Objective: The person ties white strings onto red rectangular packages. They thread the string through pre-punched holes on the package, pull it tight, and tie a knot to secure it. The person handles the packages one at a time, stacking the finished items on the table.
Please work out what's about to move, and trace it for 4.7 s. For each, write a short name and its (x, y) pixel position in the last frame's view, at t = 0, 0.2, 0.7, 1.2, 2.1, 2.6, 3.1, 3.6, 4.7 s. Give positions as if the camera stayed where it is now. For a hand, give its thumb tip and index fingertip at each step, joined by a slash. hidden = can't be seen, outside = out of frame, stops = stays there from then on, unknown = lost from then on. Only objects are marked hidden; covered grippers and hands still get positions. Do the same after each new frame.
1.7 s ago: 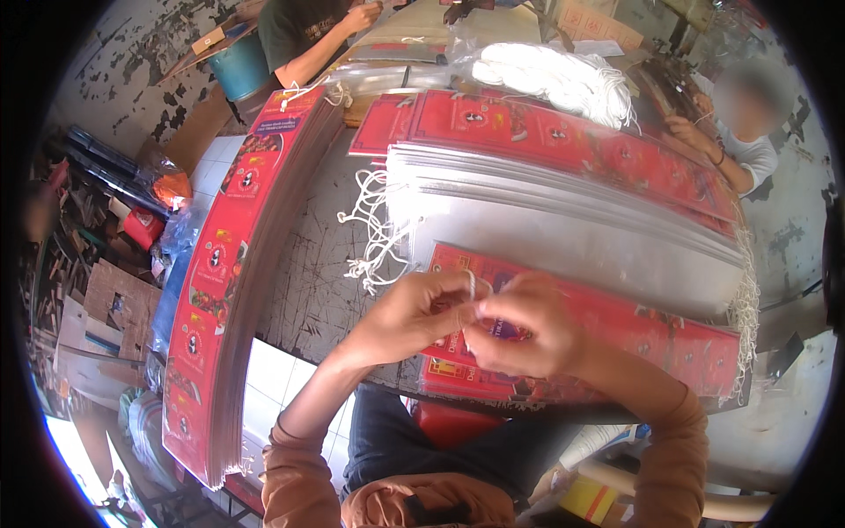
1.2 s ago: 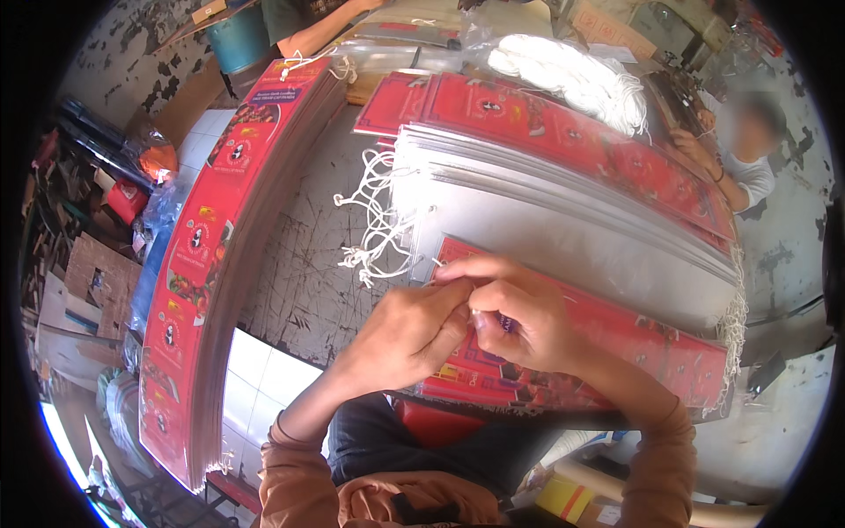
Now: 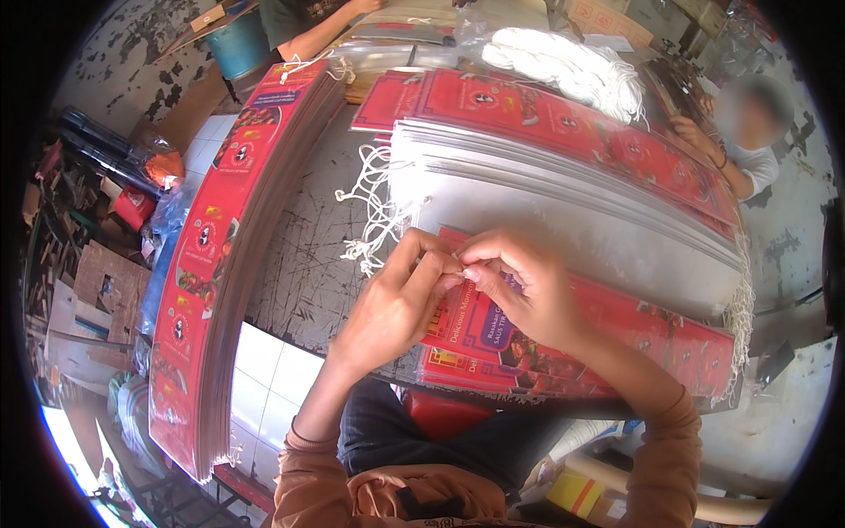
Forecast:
red package with white back: (597, 323) (597, 323) (597, 323) (597, 323) (597, 323) (597, 323) (597, 323) (597, 323) (565, 235)
white string: (462, 272) (458, 266) (461, 270) (469, 260) (448, 265) (444, 281) (457, 268) stops
left hand: (451, 280)/(454, 269) (448, 278)/(453, 261) (449, 282)/(456, 235) (464, 275)/(456, 254) (434, 270)/(420, 255) (449, 281)/(447, 270) (389, 88)/(386, 94) (373, 116)/(381, 117) (354, 116)/(364, 119)
right hand: (466, 273)/(469, 258) (465, 277)/(467, 263) (469, 279)/(474, 266) (479, 265)/(473, 257) (472, 273)/(467, 242) (470, 275)/(462, 240) (490, 261)/(482, 225) (566, 387)/(574, 304) (594, 252)/(619, 205)

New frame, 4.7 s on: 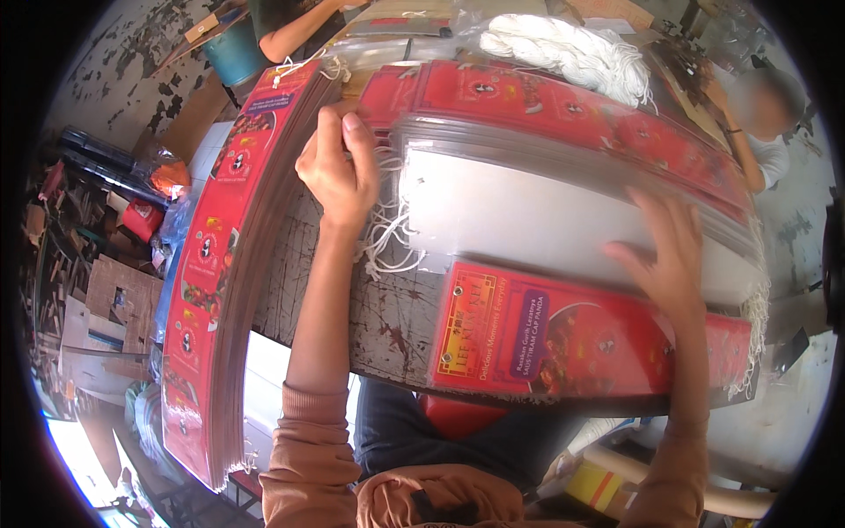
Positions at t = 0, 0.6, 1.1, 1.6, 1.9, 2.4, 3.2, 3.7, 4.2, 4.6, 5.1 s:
left hand: (353, 112)/(365, 114) (382, 97)/(400, 104) (404, 104)/(396, 127) (398, 110)/(397, 115) (423, 127)/(407, 99) (435, 126)/(408, 98) (469, 166)/(473, 160) (505, 206)/(495, 214) (509, 201)/(495, 208) (517, 216)/(504, 221) (513, 211)/(499, 218)
right hand: (612, 244)/(636, 194) (611, 282)/(621, 188) (614, 276)/(631, 202) (613, 246)/(633, 186) (610, 260)/(625, 172) (611, 269)/(617, 185) (618, 256)/(619, 237) (578, 308)/(579, 292) (789, 311)/(791, 287) (736, 389)/(742, 383) (737, 391)/(740, 395)

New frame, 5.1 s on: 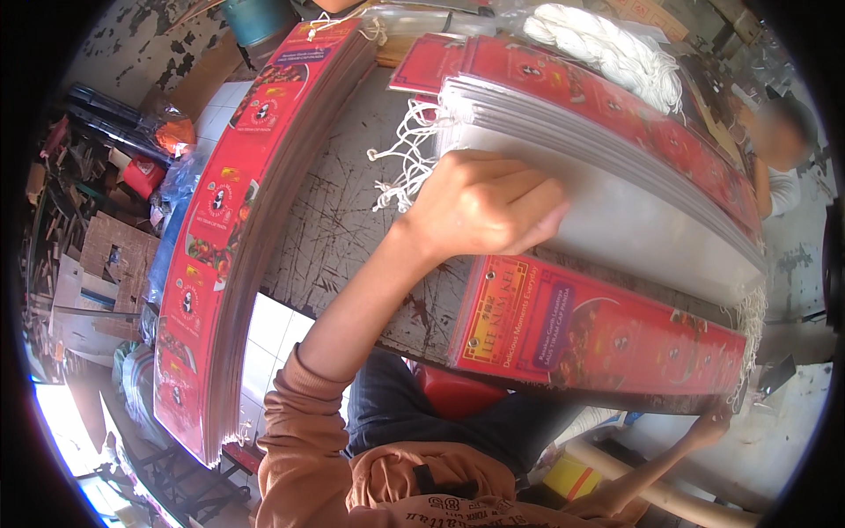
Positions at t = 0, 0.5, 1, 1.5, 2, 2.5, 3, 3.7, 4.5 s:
left hand: (549, 195)/(534, 200) (547, 193)/(535, 196) (537, 181)/(524, 186) (544, 190)/(531, 200) (541, 189)/(517, 198) (545, 188)/(528, 195) (538, 179)/(521, 186) (463, 312)/(452, 282) (489, 340)/(458, 297)
right hand: (722, 401)/(724, 405) (734, 401)/(728, 398) (564, 369)/(584, 356) (700, 417)/(704, 424) (679, 420)/(675, 412) (729, 417)/(729, 407) (626, 345)/(626, 328) (507, 308)/(510, 296) (514, 301)/(516, 272)

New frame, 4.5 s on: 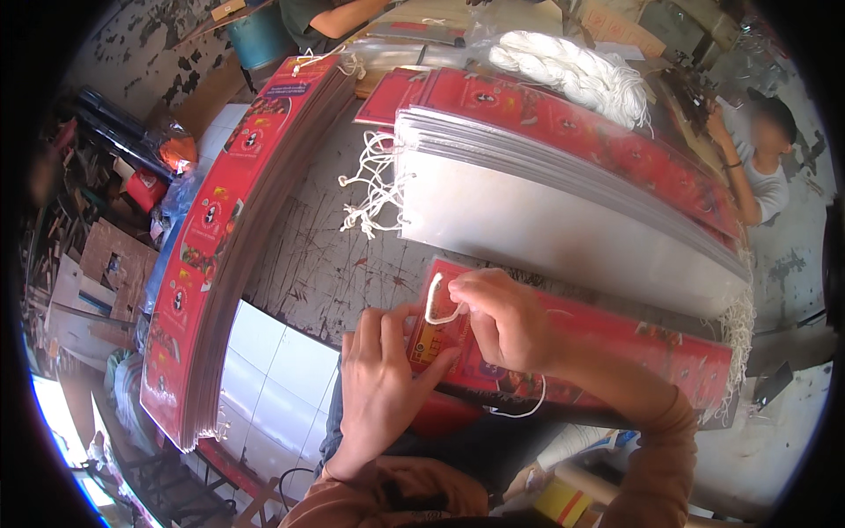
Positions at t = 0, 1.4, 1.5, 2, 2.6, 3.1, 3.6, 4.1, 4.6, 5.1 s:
white string: (499, 337) (467, 365) (459, 353) (444, 359) (438, 353) (431, 356) (429, 357) (429, 357) (429, 357) (429, 369)
red package with white back: (578, 346) (570, 348) (565, 341) (549, 351) stops
left hand: (444, 349)/(412, 307) (396, 330)/(407, 323) (391, 334)/(403, 321) (390, 342)/(392, 339) (369, 340)/(388, 347) (375, 351)/(394, 345) (375, 349)/(394, 345) (375, 348)/(394, 346) (376, 347)/(393, 345) (387, 353)/(392, 353)
right hand: (462, 310)/(450, 278) (436, 345)/(427, 332) (427, 334)/(423, 324) (420, 339)/(402, 322) (413, 343)/(415, 331) (409, 351)/(405, 336) (409, 348)/(400, 335) (411, 349)/(402, 334) (412, 348)/(404, 336) (422, 351)/(403, 342)

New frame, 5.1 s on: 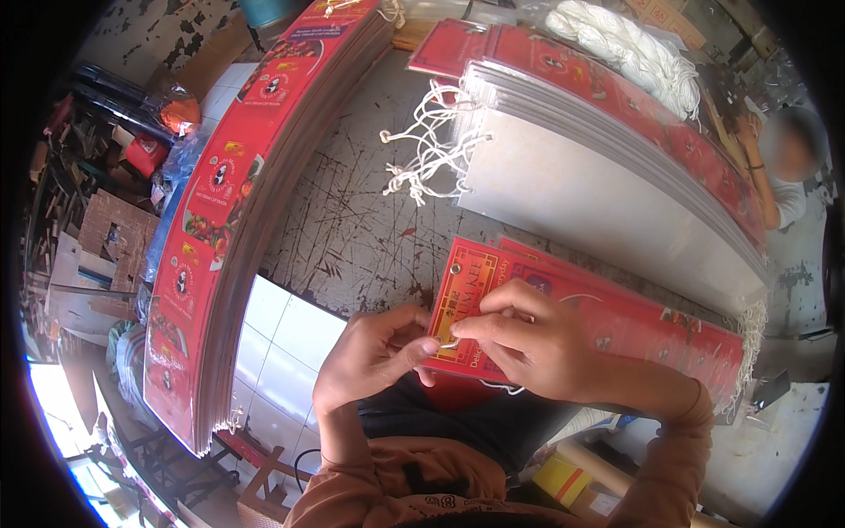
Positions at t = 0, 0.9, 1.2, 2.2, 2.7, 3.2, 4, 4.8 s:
white string: (486, 359) (473, 355) (469, 364) (459, 349) (457, 348) (451, 337) (484, 309) (498, 331)
left hand: (434, 339)/(435, 336) (434, 336)/(432, 338) (432, 334)/(433, 336) (421, 340)/(438, 331) (423, 338)/(431, 325) (402, 321)/(403, 315) (305, 233)/(312, 225) (406, 245)/(405, 229)
right hand: (476, 337)/(460, 330) (462, 353)/(452, 336) (457, 360)/(453, 347) (460, 352)/(465, 344) (464, 356)/(460, 340) (468, 346)/(463, 332) (604, 229)/(574, 277) (503, 230)/(490, 222)

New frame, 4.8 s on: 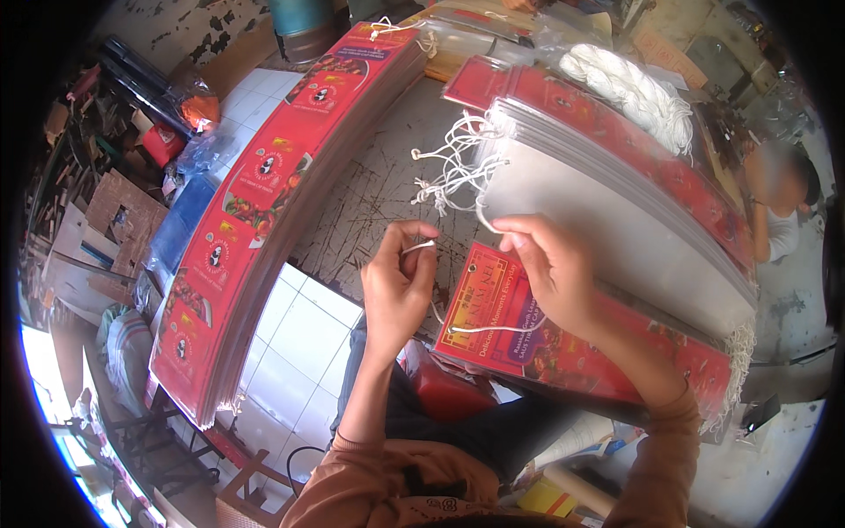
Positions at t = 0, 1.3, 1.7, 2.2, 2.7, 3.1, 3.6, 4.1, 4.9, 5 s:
left hand: (425, 250)/(426, 236) (445, 268)/(452, 252) (444, 263)/(453, 258) (459, 263)/(454, 260) (460, 266)/(455, 263) (450, 266)/(457, 252) (448, 275)/(456, 254) (447, 280)/(453, 253) (452, 275)/(457, 257) (453, 276)/(458, 257)
right hand: (511, 241)/(501, 232) (498, 258)/(493, 256) (495, 251)/(494, 249) (491, 256)/(496, 253) (487, 263)/(497, 258) (478, 278)/(482, 254) (479, 286)/(461, 263) (481, 299)/(451, 276) (484, 272)/(474, 256) (484, 272)/(475, 257)

